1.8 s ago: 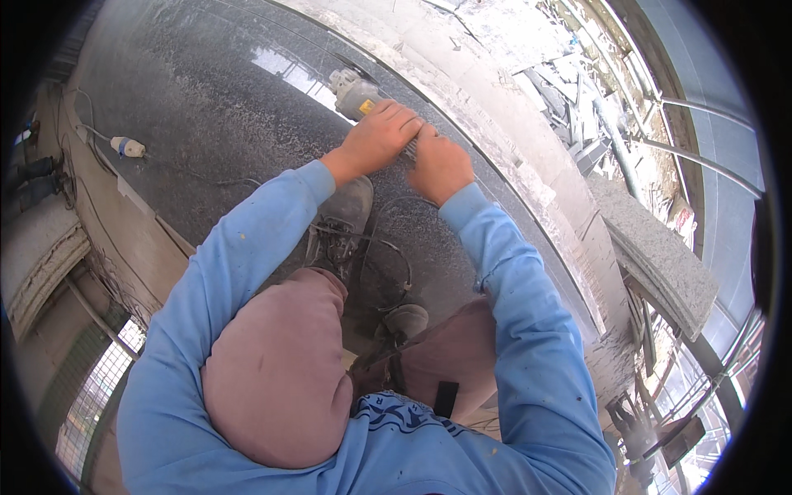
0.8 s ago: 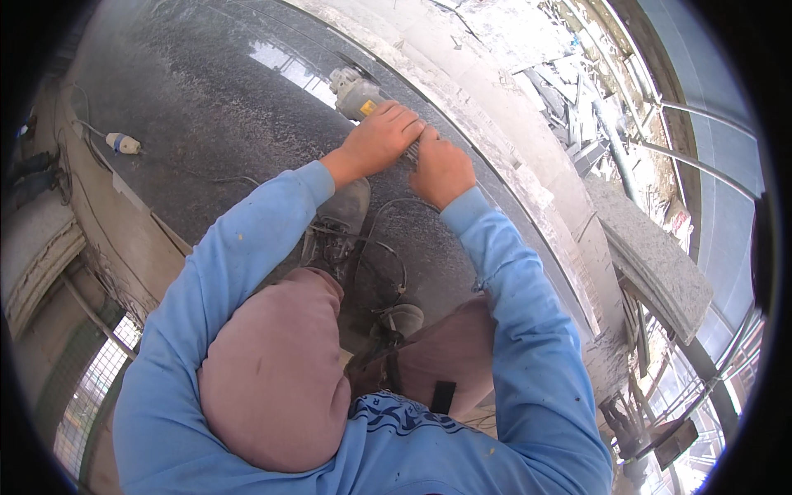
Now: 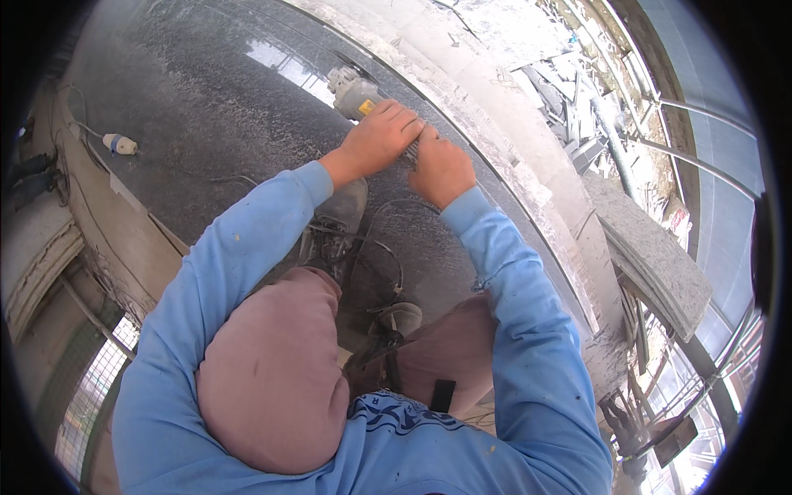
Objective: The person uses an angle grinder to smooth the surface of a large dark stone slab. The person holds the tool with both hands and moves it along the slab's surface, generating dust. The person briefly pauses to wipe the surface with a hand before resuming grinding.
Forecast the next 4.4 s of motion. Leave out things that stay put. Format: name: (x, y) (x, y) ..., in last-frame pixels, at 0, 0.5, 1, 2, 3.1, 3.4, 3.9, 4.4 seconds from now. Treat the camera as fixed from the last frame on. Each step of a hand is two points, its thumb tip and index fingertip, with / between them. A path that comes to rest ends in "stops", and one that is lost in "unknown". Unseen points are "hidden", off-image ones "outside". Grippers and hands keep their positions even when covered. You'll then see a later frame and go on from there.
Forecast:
grey corded angle grinder with yellow label: (368, 106) (355, 94) (365, 102) (372, 109) (366, 103) (369, 105) (354, 95) (374, 111)
left hand: (407, 137)/(418, 125) (395, 124)/(406, 113) (400, 134)/(414, 122) (411, 140)/(422, 129) (401, 133)/(417, 122) (403, 137)/(418, 126) (386, 127)/(405, 114) (410, 143)/(425, 133)
right hand: (418, 167)/(429, 142) (406, 151)/(414, 128) (417, 161)/(425, 138) (423, 170)/(433, 147) (412, 164)/(425, 138) (419, 165)/(429, 141) (408, 151)/(414, 129) (427, 171)/(435, 150)

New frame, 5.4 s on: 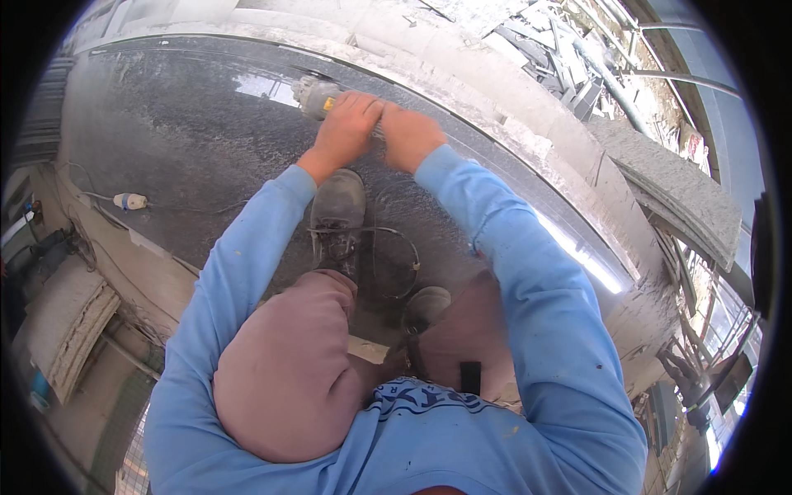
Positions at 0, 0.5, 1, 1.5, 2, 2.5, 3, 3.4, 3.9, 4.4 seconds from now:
grey corded angle grinder with yellow label: (332, 103) (348, 111) (333, 105) (326, 102) (351, 112) (338, 107) (327, 102) (347, 111) (345, 111) (332, 104)
left hand: (373, 125)/(384, 108) (389, 134)/(402, 119) (373, 129)/(385, 110) (366, 126)/(378, 106) (390, 134)/(404, 119) (378, 127)/(390, 112) (368, 126)/(380, 106) (386, 136)/(402, 117) (384, 134)/(400, 116) (371, 126)/(386, 107)
right hand: (395, 147)/(395, 123) (418, 154)/(418, 133) (399, 141)/(399, 124) (393, 141)/(392, 121) (418, 157)/(419, 134) (405, 147)/(406, 128) (392, 143)/(394, 120) (411, 161)/(417, 132) (408, 159)/(414, 131) (394, 147)/(399, 122)

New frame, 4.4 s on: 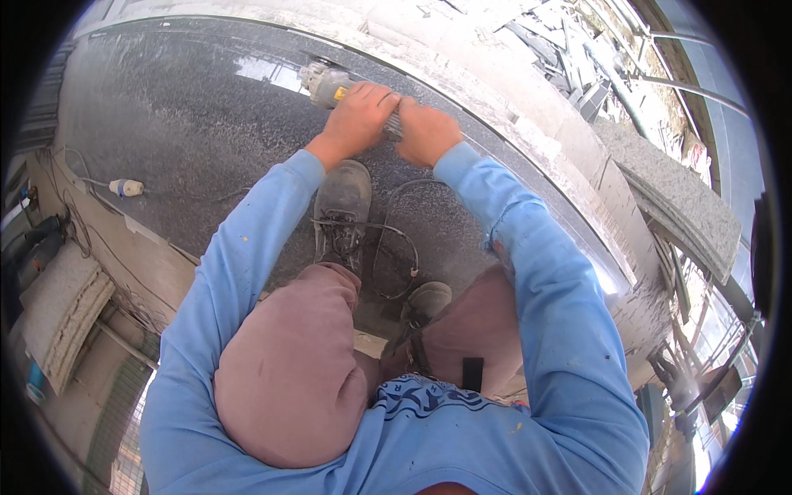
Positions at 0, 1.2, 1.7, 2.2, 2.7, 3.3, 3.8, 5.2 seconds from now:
grey corded angle grinder with yellow label: (342, 93) (358, 100) (344, 95) (365, 104) (360, 102) (342, 94) (368, 109) (364, 105)
left hand: (381, 117)/(398, 98) (405, 126)/(416, 108) (386, 120)/(400, 101) (411, 132)/(423, 115) (403, 128)/(417, 110) (385, 120)/(399, 101) (413, 134)/(426, 118) (410, 130)/(422, 115)
right hand: (404, 140)/(410, 114) (406, 154)/(425, 116) (391, 143)/(408, 109) (411, 158)/(431, 123) (410, 156)/(427, 120) (391, 142)/(407, 108) (419, 163)/(436, 128) (414, 158)/(432, 125)

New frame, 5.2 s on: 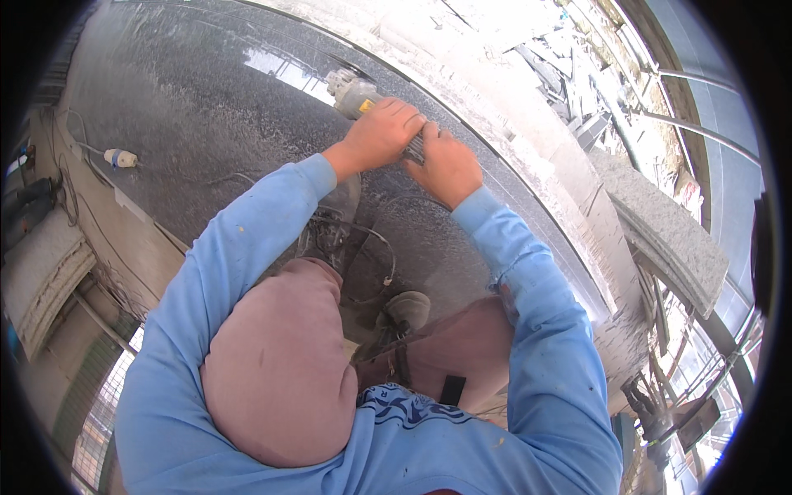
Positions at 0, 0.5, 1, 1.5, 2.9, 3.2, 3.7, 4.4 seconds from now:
grey corded angle grinder with yellow label: (366, 105) (375, 111) (361, 102) (358, 98) (357, 96) (366, 104) (383, 116) (364, 102)
left hand: (407, 136)/(422, 122) (418, 142)/(427, 131) (405, 128)/(414, 116) (399, 127)/(412, 114) (397, 125)/(409, 112) (409, 131)/(419, 120) (428, 147)/(438, 136) (406, 129)/(417, 117)
right hand: (408, 164)/(430, 133) (416, 172)/(439, 141) (403, 157)/(423, 126) (401, 155)/(422, 127) (400, 154)/(419, 127) (408, 159)/(429, 134) (424, 176)/(446, 149) (407, 159)/(425, 130)

